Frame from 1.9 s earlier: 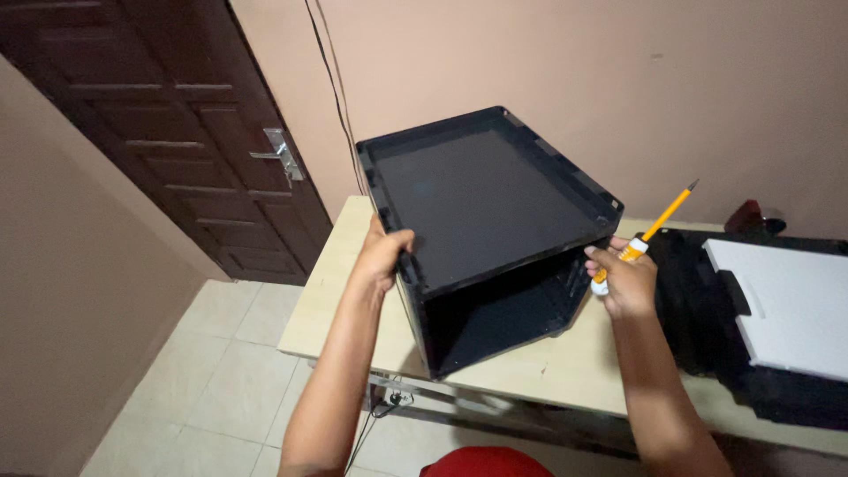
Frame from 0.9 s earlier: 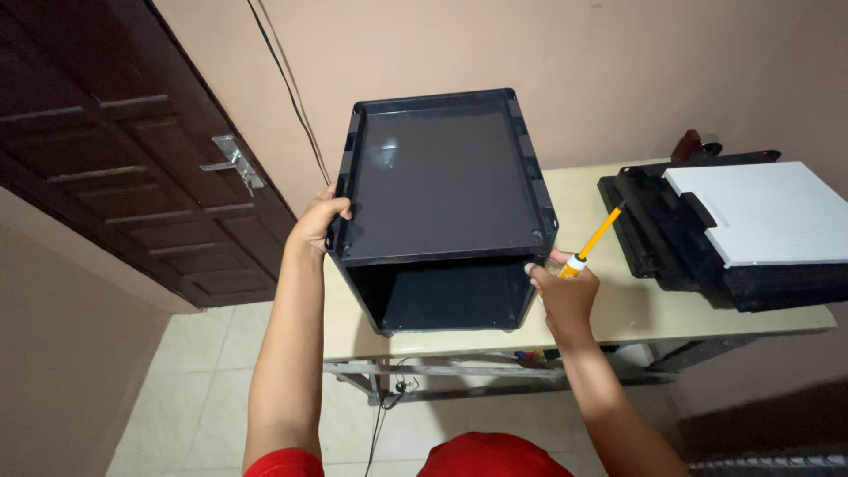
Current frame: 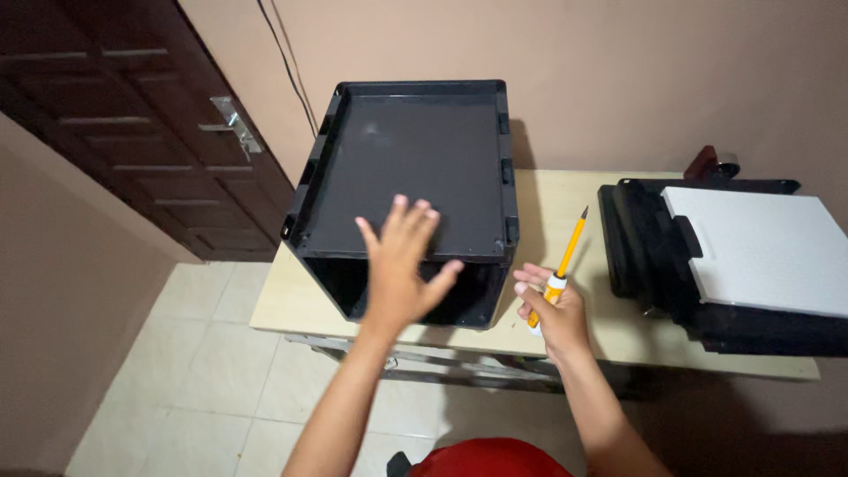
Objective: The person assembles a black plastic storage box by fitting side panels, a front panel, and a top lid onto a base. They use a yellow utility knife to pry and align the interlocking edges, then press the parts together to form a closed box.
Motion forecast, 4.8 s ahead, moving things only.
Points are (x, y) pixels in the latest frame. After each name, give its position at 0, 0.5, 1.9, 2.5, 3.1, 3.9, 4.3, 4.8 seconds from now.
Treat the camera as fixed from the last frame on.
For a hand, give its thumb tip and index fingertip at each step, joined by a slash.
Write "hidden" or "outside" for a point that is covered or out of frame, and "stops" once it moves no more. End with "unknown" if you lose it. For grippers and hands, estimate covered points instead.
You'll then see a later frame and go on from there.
black plastic storage box: (408, 201) (421, 193) (425, 197) (426, 197) (423, 196) (419, 195) (420, 192) (413, 197)
yellow and white screwdriver: (560, 272) (556, 252) (554, 254) (555, 254) (550, 256) (544, 263) stops
left hand: (458, 265)/(432, 213) (508, 259)/(496, 230) (507, 263)/(496, 239) (507, 263)/(497, 239) (506, 261)/(494, 240) (524, 250)/(498, 225) (490, 248)/(471, 223) (468, 256)/(449, 239)
right hand: (520, 287)/(525, 266) (514, 262)/(521, 246) (511, 264)/(516, 249) (511, 265)/(516, 251) (511, 264)/(517, 251) (511, 265)/(506, 254) (510, 272)/(507, 256) (512, 273)/(506, 260)

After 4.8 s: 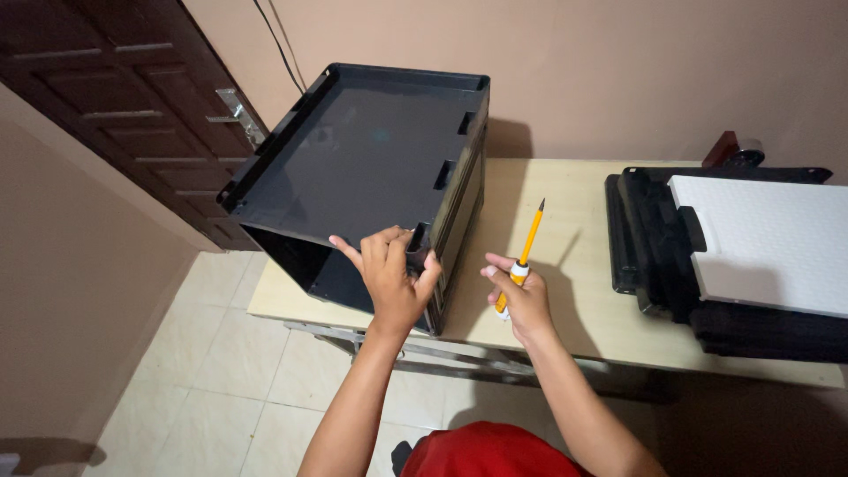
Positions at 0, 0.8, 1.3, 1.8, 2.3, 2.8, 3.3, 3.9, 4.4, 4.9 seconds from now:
black plastic storage box: (368, 192) (369, 193) (359, 185) (336, 201) (348, 190) (374, 189) (384, 187) (392, 183) (404, 182) (414, 182)
yellow and white screwdriver: (522, 262) (513, 102) (499, 79) (517, 196) (483, 260) (524, 232) (531, 241) (527, 284) (528, 362) (535, 272)
left hand: (433, 254)/(413, 236) (442, 262)/(421, 246) (439, 260)/(416, 238) (292, 254)/(220, 240) (275, 236)/(258, 206) (299, 242)/(281, 210) (308, 246)/(291, 213) (318, 247)/(297, 214) (329, 277)/(318, 251) (340, 287)/(330, 263)
right hand: (491, 272)/(489, 259) (480, 105)/(496, 116) (473, 101)/(490, 108) (492, 193)/(495, 200) (441, 268)/(457, 265) (489, 246)/(498, 251) (491, 252)/(512, 230) (488, 283)/(507, 260) (498, 361)/(511, 349) (503, 270)/(513, 278)

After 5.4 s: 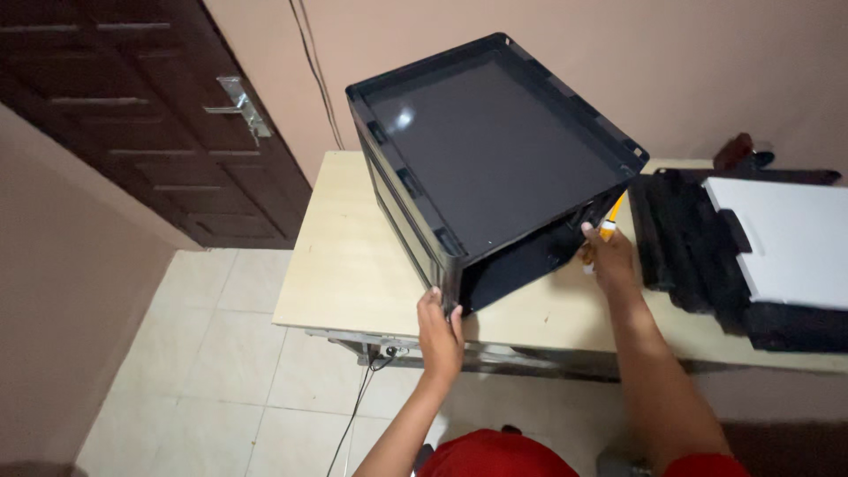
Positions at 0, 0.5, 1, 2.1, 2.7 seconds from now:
black plastic storage box: (490, 172) (483, 168) (499, 172) (458, 191) (461, 189)
yellow and white screwdriver: (610, 225) (599, 201) (555, 315) (442, 319) (439, 318)
left hand: (455, 306)/(436, 288) (480, 309)/(457, 290) (465, 263)/(446, 201) (422, 359)/(423, 320) (420, 356)/(421, 317)
right hand: (585, 226)/(591, 232) (580, 207)/(584, 206) (560, 321)/(541, 303) (496, 269)/(500, 254) (520, 270)/(507, 256)

